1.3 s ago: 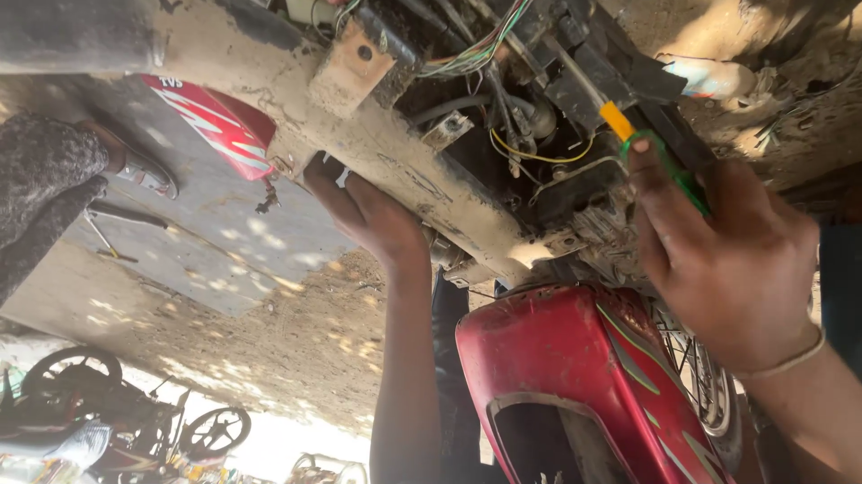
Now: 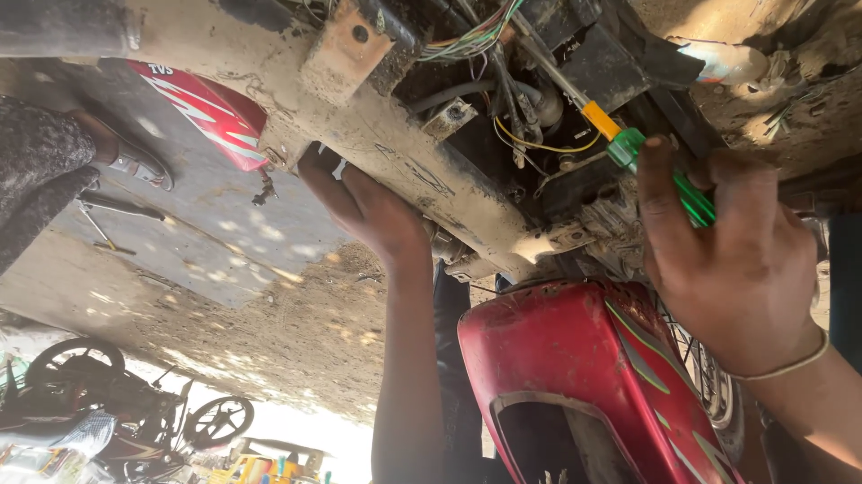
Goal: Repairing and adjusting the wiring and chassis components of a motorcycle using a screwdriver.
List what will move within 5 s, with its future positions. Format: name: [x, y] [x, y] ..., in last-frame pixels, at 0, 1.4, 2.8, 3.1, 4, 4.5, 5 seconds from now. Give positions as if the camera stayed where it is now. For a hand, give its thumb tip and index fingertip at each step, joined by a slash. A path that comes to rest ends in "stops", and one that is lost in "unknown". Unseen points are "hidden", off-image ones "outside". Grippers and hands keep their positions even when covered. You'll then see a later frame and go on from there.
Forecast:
green-handled screwdriver with yellow collar: [613, 133] [620, 144] [622, 139] [651, 97] [655, 132] [644, 92] [647, 111]
right hand: [666, 187]/[657, 147] [661, 210]/[654, 186] [634, 165]/[664, 164] [687, 149]/[706, 128] [695, 202]/[681, 157] [674, 179]/[673, 144] [688, 175]/[669, 132]

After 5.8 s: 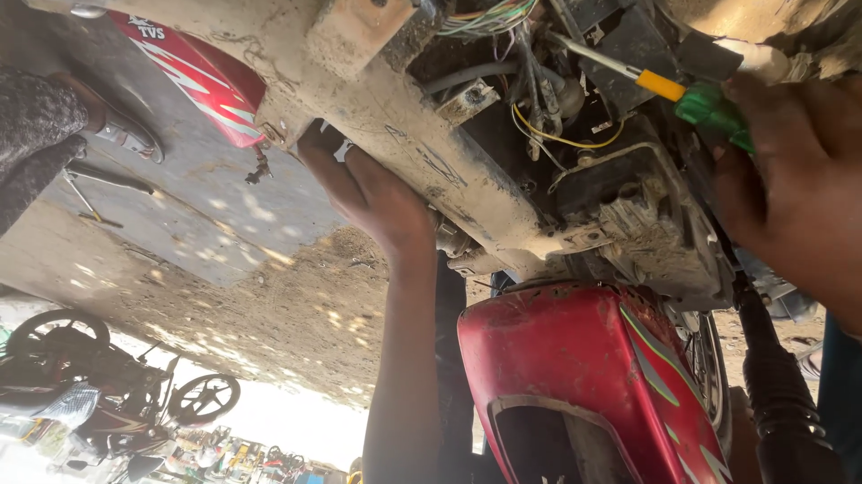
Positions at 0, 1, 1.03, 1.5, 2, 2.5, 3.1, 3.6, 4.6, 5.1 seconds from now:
green-handled screwdriver with yellow collar: [679, 93] [667, 114] [665, 112] [654, 113] [643, 92] [631, 70] [574, 73] hidden hidden [564, 73]
left hand: [348, 148]/[326, 112] [346, 143]/[328, 113] [347, 143]/[328, 113] [349, 147]/[326, 110] [351, 144]/[324, 112] [346, 154]/[321, 121] [349, 154]/[325, 119] [359, 159]/[321, 120] [357, 160]/[331, 129] [347, 158]/[330, 133]
right hand: [730, 143]/[732, 100] [738, 190]/[714, 119] [736, 190]/[714, 118] [707, 177]/[708, 120] [663, 104]/[663, 73] [718, 101]/[698, 36] [681, 96]/[632, 50] [672, 62]/[664, 29] [682, 76]/[676, 50] [621, 64]/[572, 50]

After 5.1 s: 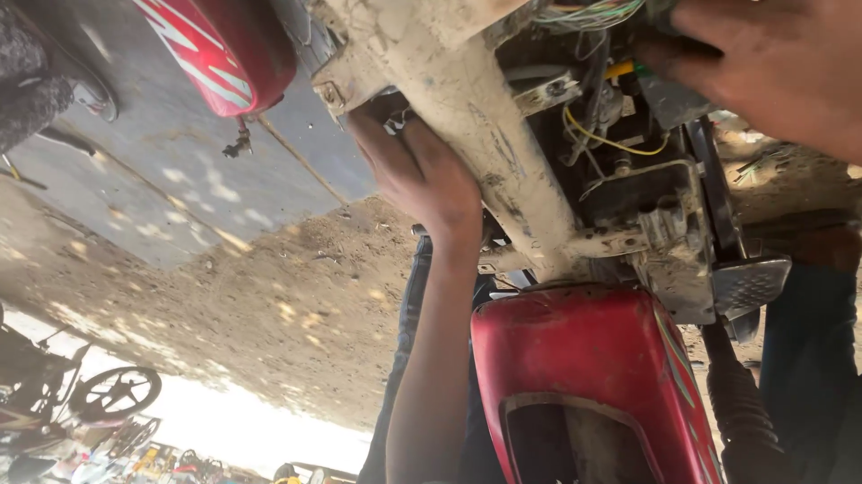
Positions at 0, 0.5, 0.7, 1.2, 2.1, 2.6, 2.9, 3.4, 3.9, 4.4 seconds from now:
green-handled screwdriver with yellow collar: [630, 67] [682, 71] [669, 72] [643, 57] [636, 192] [622, 137] [647, 146] [631, 135] [581, 151] [636, 148]
left hand: [405, 122]/[389, 92] [399, 124]/[367, 85] [396, 122]/[368, 86] [394, 111]/[373, 86] [415, 110]/[387, 72] [418, 112]/[384, 68] [417, 113]/[384, 71] [417, 112]/[387, 70] [411, 104]/[379, 65] [413, 114]/[374, 69]
right hand: [691, 65]/[643, 45] [737, 78]/[726, 28] [742, 96]/[697, 56] [747, 67]/[698, 6] [657, 270]/[664, 194] [642, 189]/[639, 148] [657, 202]/[680, 146] [652, 185]/[666, 130] [600, 197]/[618, 150] [660, 184]/[680, 142]

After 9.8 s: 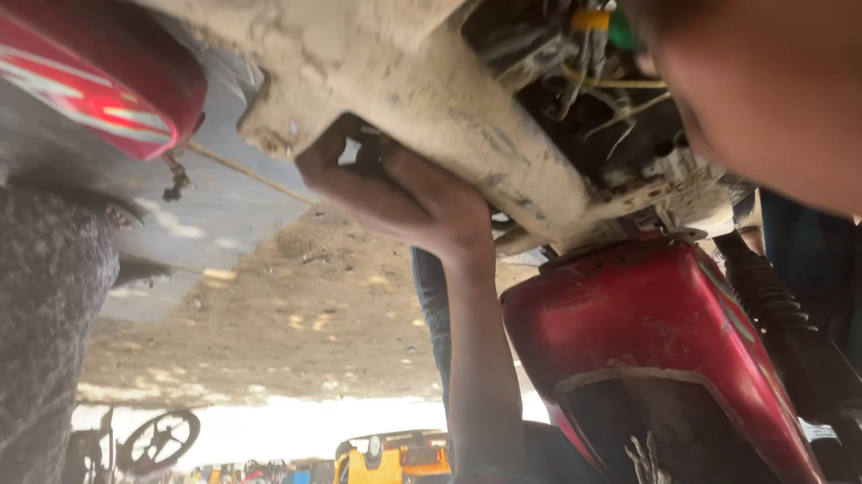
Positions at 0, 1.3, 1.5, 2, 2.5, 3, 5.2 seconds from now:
green-handled screwdriver with yellow collar: [607, 21] [587, 81] [584, 91] [612, 65] [590, 42] [810, 125] hidden
left hand: [383, 145]/[337, 115] [397, 142]/[358, 118] [397, 137]/[342, 116] [402, 136]/[342, 118] [405, 125]/[353, 124] [387, 132]/[316, 117] [395, 440]/[383, 428]
right hand: [652, 61]/[664, 50] [625, 97]/[643, 100] [615, 115]/[638, 105] [647, 119]/[652, 28] [626, 117]/[656, 29] outside outside

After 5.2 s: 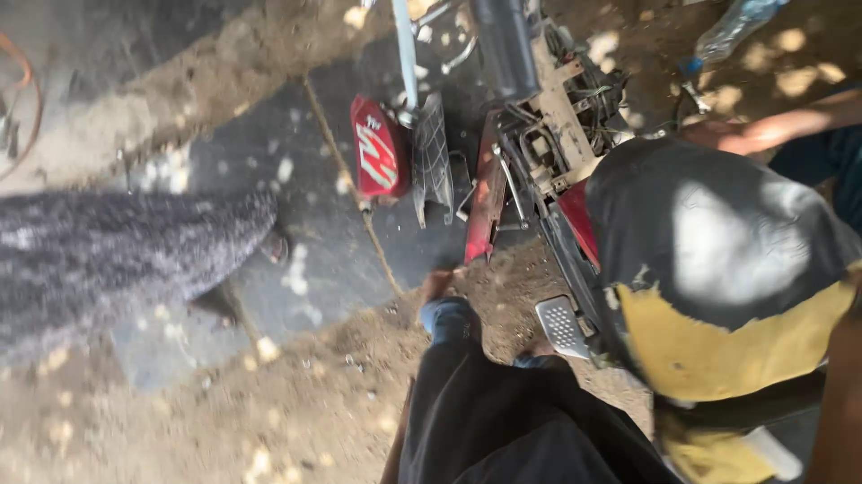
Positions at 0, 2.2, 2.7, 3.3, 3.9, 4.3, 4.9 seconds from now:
green-handled screwdriver with yellow collar: hidden [583, 440] [618, 398] [609, 300] [565, 132] [586, 192] [595, 303]
right hand: outside/[848, 304] [567, 431]/[560, 427] [602, 394]/[595, 394] [592, 297]/[584, 299] [559, 146]/[562, 146] [576, 204]/[580, 197] [578, 301]/[589, 312]

